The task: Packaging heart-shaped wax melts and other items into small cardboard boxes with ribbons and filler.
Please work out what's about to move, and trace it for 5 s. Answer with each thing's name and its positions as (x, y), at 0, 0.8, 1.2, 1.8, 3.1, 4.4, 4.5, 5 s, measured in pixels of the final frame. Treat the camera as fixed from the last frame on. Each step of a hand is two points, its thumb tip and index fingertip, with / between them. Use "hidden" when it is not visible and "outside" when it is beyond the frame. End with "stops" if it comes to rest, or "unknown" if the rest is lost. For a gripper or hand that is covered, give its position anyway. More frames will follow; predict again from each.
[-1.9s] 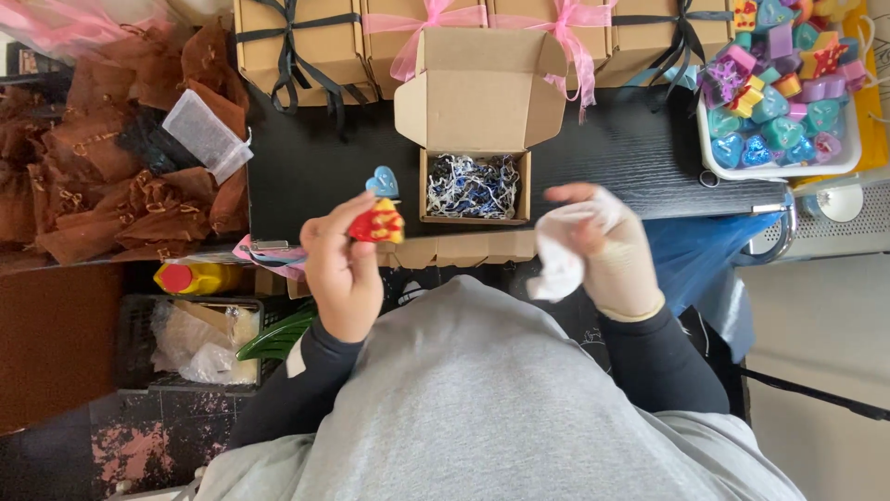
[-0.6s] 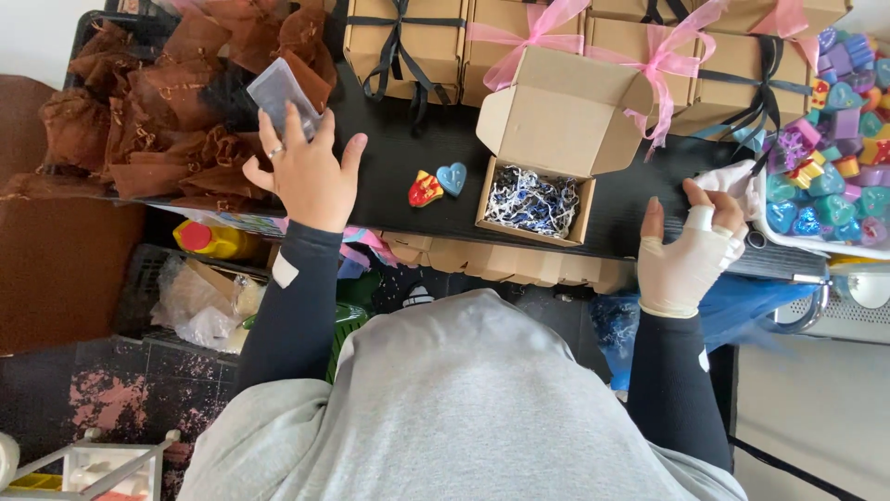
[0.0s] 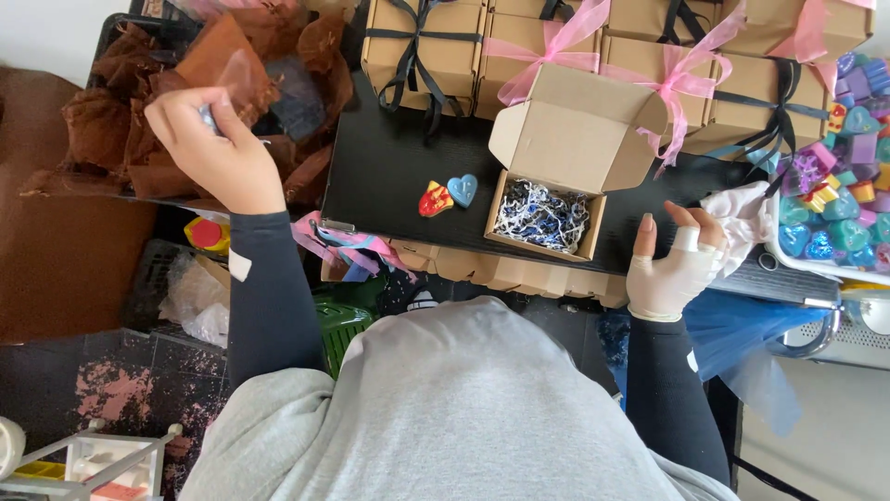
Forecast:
white organza bag: (209, 118) hidden hidden (293, 151) (493, 293) (475, 314) (474, 316) (456, 323)
black organza bag: (295, 95) (295, 95) (289, 75) (305, 79) (522, 238) (516, 311) (512, 313) (502, 313)
brown organza bag: (225, 70) (235, 48) stops
left hand: (221, 92)/(215, 96) (238, 91)/(243, 71) (253, 69)/(270, 77) (265, 78)/(291, 87) (500, 263)/(487, 255) (511, 309)/(497, 284) (504, 301)/(491, 278) (448, 261)/(501, 222)
right hand: (646, 220)/(668, 212) (645, 218)/(659, 212) (646, 219)/(656, 211) (645, 220)/(656, 208) (514, 264)/(525, 252) (521, 301)/(532, 290) (524, 306)/(545, 298) (519, 318)/(539, 309)

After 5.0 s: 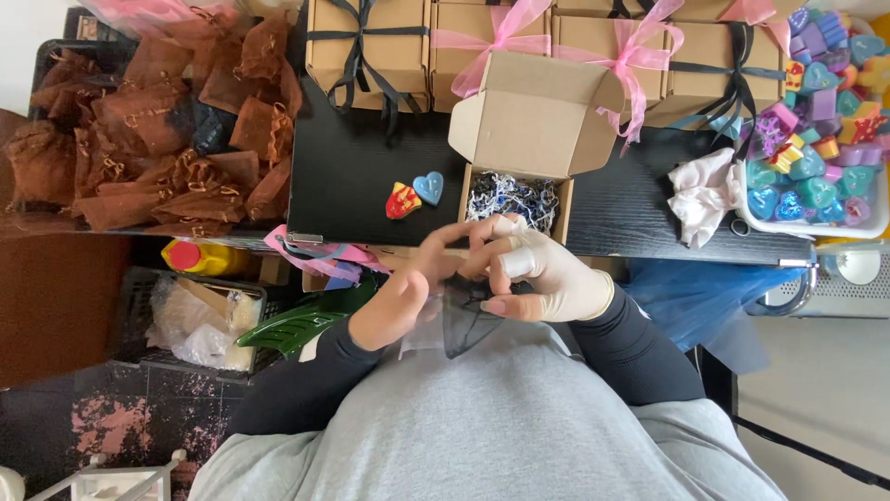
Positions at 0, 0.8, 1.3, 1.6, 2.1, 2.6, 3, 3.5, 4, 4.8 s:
blue heart wax melt: (428, 186) (441, 193) (449, 197) (470, 263) (452, 266) (462, 258) (468, 277) (476, 301) (484, 326) (467, 290)
white organza bag: (421, 331) hidden hidden hidden hidden hidden (440, 327) hidden hidden hidden
black organza bag: (467, 315) (404, 271) (405, 265) (429, 266) (451, 267) (458, 260) (472, 285) (462, 283) (474, 314) (473, 283)
left hand: (409, 267)/(465, 217) (409, 287)/(399, 270) (411, 263)/(396, 251) (421, 274)/(420, 244) (482, 287)/(459, 255) (467, 285)/(458, 250) (455, 297)/(487, 266) (458, 255)/(466, 269) (431, 225)/(444, 251) (443, 244)/(459, 265)
right hand: (492, 314)/(511, 301) (437, 223)/(398, 182) (447, 222)/(451, 178) (463, 305)/(477, 243) (455, 313)/(475, 264) (463, 289)/(463, 273) (478, 293)/(492, 276) (481, 310)/(493, 287) (491, 325)/(511, 304) (516, 281)/(536, 270)

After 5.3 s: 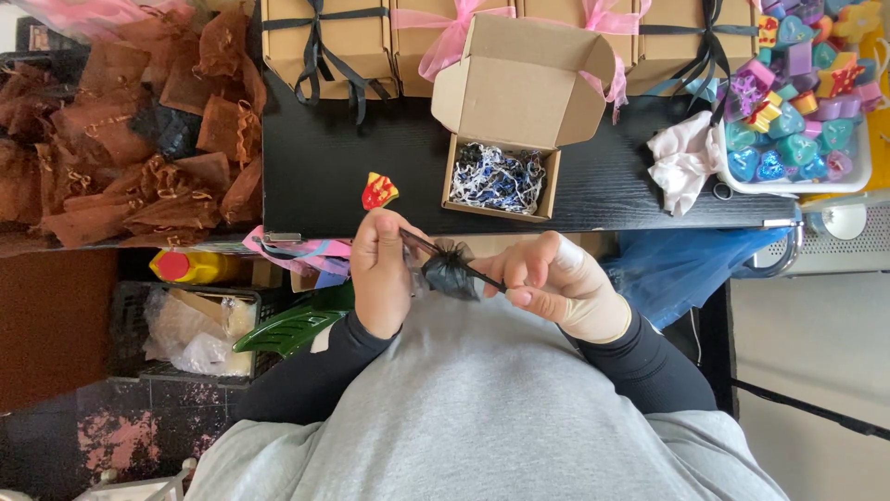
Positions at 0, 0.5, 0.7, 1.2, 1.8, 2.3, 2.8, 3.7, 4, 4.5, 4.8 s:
blue heart wax melt: (445, 276) (452, 268) (463, 258) (525, 239) (545, 208) (526, 195) stops
red and yellow wax melt: (378, 191) (378, 191) (378, 191) (378, 191) (378, 191) (378, 191) (378, 191) (378, 198) (423, 224) (500, 276) (531, 259)
white organza bag: hidden hidden (450, 309) (455, 261) hidden hidden hidden hidden hidden hidden (451, 258)
black organza bag: (449, 273) (458, 265) (466, 258) (526, 235) (539, 200) (538, 199) (553, 185) (524, 188) stops
left hand: (391, 221)/(418, 239) (414, 232)/(452, 229) (464, 275)/(463, 251) (497, 279)/(481, 235) (464, 235)/(490, 216) (491, 240)/(496, 219) (534, 212)/(539, 178) (404, 216)/(366, 167) (429, 230)/(415, 182) (500, 307)/(527, 251) (487, 277)/(452, 170)
right hand: (512, 295)/(538, 281) (560, 278)/(580, 266) (556, 255)/(579, 247) (521, 234)/(524, 217) (526, 193)/(530, 168) (559, 195)/(578, 182) (544, 238)/(542, 229) (554, 242)/(560, 241) (524, 266)/(528, 264) (535, 268)/(465, 245) (561, 273)/(513, 228)

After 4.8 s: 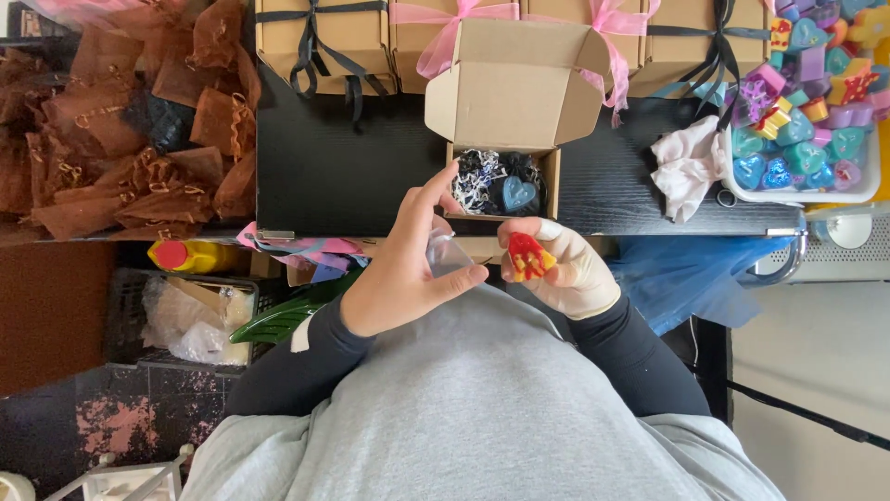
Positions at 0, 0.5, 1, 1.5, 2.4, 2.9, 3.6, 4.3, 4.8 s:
red and yellow wax melt: (528, 257) (545, 257) (510, 271) (560, 268) (527, 253) (513, 266) (507, 252) (502, 274) (490, 277)
white organza bag: (448, 255) (453, 243) (460, 244) (475, 266) (462, 308) (484, 326) (457, 287) (465, 272) (466, 277)
left hand: (484, 275)/(450, 167) (452, 250)/(451, 180) (470, 256)/(457, 192) (455, 242)/(449, 238) (447, 257)/(435, 257) (467, 286)/(469, 284) (469, 306)/(470, 245) (470, 295)/(475, 246) (468, 300)/(484, 253)
right hand: (558, 272)/(511, 225) (539, 289)/(531, 233) (510, 308)/(495, 251) (561, 307)/(535, 249) (532, 288)/(509, 231) (525, 300)/(492, 249) (491, 283)/(505, 224) (489, 304)/(512, 249) (481, 320)/(491, 254)

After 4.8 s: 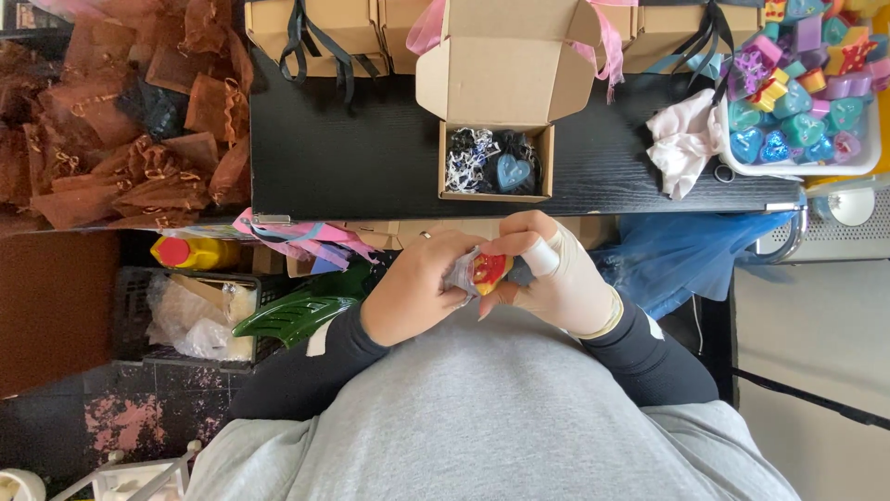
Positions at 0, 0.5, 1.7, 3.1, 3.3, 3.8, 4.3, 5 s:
red and yellow wax melt: (488, 271) (480, 273) (471, 281) (419, 264) (415, 262) (488, 213) (483, 173) (491, 186)
white organza bag: (464, 271) (460, 274) (481, 272) (427, 263) (424, 262) (494, 204) (476, 165) (487, 180)
left hand: (467, 295)/(482, 247) (483, 300)/(486, 258) (465, 249)/(487, 268) (382, 200)/(398, 212) (378, 202)/(393, 212) (429, 191)/(441, 188) (467, 196)/(463, 196) (479, 204)/(473, 179)
right hand: (480, 316)/(489, 249) (481, 297)/(478, 253) (509, 297)/(524, 274) (501, 342)/(510, 327) (517, 331)/(499, 298) (513, 197)/(511, 198) (478, 139)/(476, 129) (507, 158)/(503, 145)

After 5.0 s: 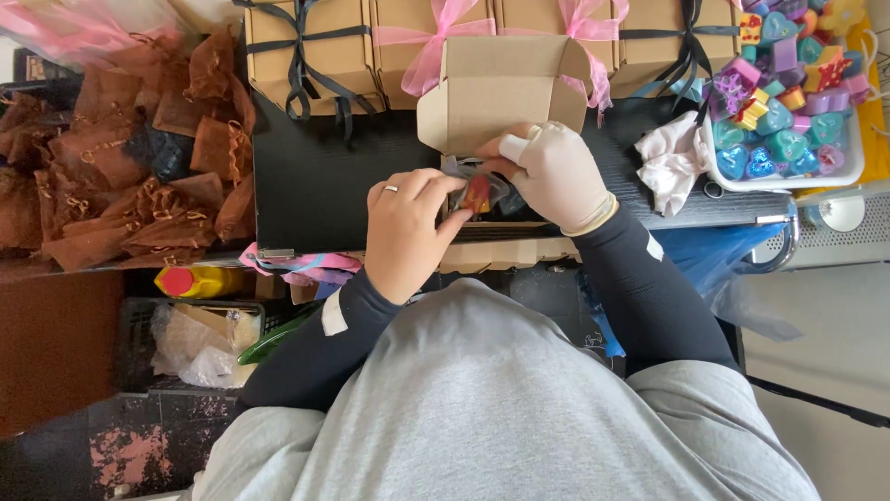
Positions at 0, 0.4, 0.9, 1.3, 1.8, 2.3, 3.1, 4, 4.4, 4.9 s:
small cardboard box with paper filler: (495, 181) (495, 181) (495, 181) (495, 181) (495, 181) (503, 183) (490, 249) (489, 240) (479, 243) (476, 231)
left hand: (467, 212)/(459, 189) (452, 193)/(461, 190) (460, 195)/(465, 187) (453, 197)/(455, 184) (450, 207)/(440, 159) (473, 236)/(387, 123) (441, 259)/(444, 210) (465, 268)/(398, 173) (458, 266)/(397, 172) (457, 255)/(440, 241)
right hand: (491, 167)/(487, 155) (509, 173)/(504, 165) (511, 185)/(501, 168) (483, 247)/(493, 193) (535, 175)/(555, 162) (563, 180)/(599, 123) (523, 301)/(540, 219) (508, 272)/(562, 171) (506, 274)/(553, 173) (508, 252)/(530, 233)

